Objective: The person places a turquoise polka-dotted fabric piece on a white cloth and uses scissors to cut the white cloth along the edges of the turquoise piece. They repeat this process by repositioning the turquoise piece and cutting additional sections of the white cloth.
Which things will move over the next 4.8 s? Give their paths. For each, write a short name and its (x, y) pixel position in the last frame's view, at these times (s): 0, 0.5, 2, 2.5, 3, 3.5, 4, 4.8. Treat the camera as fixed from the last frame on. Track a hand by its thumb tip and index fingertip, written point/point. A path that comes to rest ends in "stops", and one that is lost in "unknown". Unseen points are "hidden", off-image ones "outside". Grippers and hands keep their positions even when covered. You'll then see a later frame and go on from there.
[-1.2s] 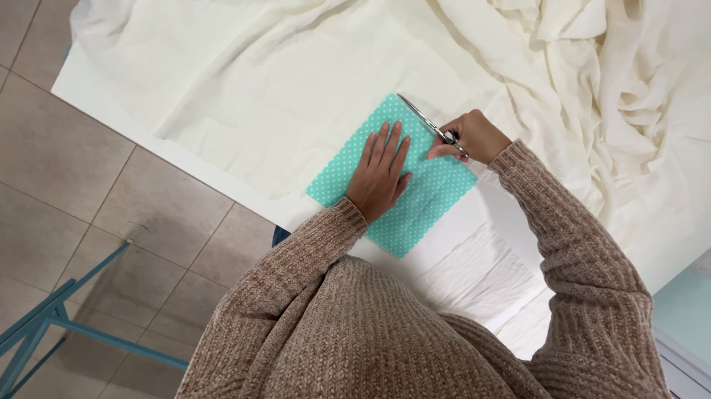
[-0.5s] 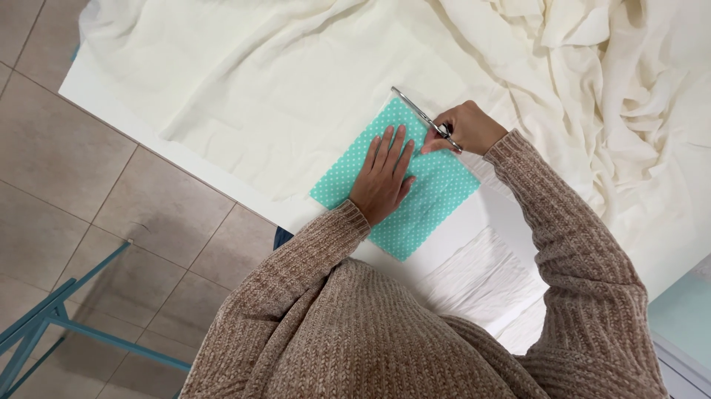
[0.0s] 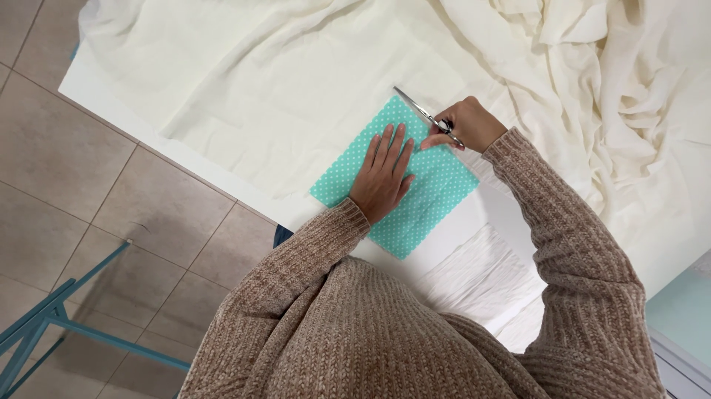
metal scissors: (433, 121) (466, 178) (410, 222) (408, 268) (352, 284) (356, 272) (357, 269) (362, 264)
turquoise polka-dot fabric piece: (396, 177) (389, 183) (401, 230) (369, 190) (379, 169) stops
left hand: (414, 171)/(413, 136) (398, 167)/(401, 139) (380, 241)/(403, 237) (360, 222)/(378, 201) (363, 204)/(384, 184) stops
right hand: (426, 150)/(436, 141) (448, 198)/(460, 188) (400, 237)/(419, 220) (384, 274)/(398, 263) (333, 289)/(336, 288) (338, 275)/(339, 280) (339, 271)/(340, 275) (343, 266)/(342, 270)

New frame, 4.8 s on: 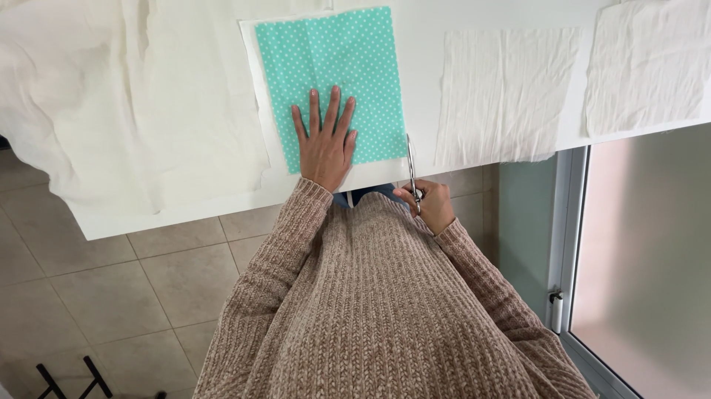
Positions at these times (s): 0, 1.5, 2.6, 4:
metal scissors: (413, 177) (412, 173) (410, 163) (422, 103)
right hand: (396, 193)/(402, 195) (395, 190)/(400, 196) (393, 180)/(398, 187) (415, 119)/(423, 108)

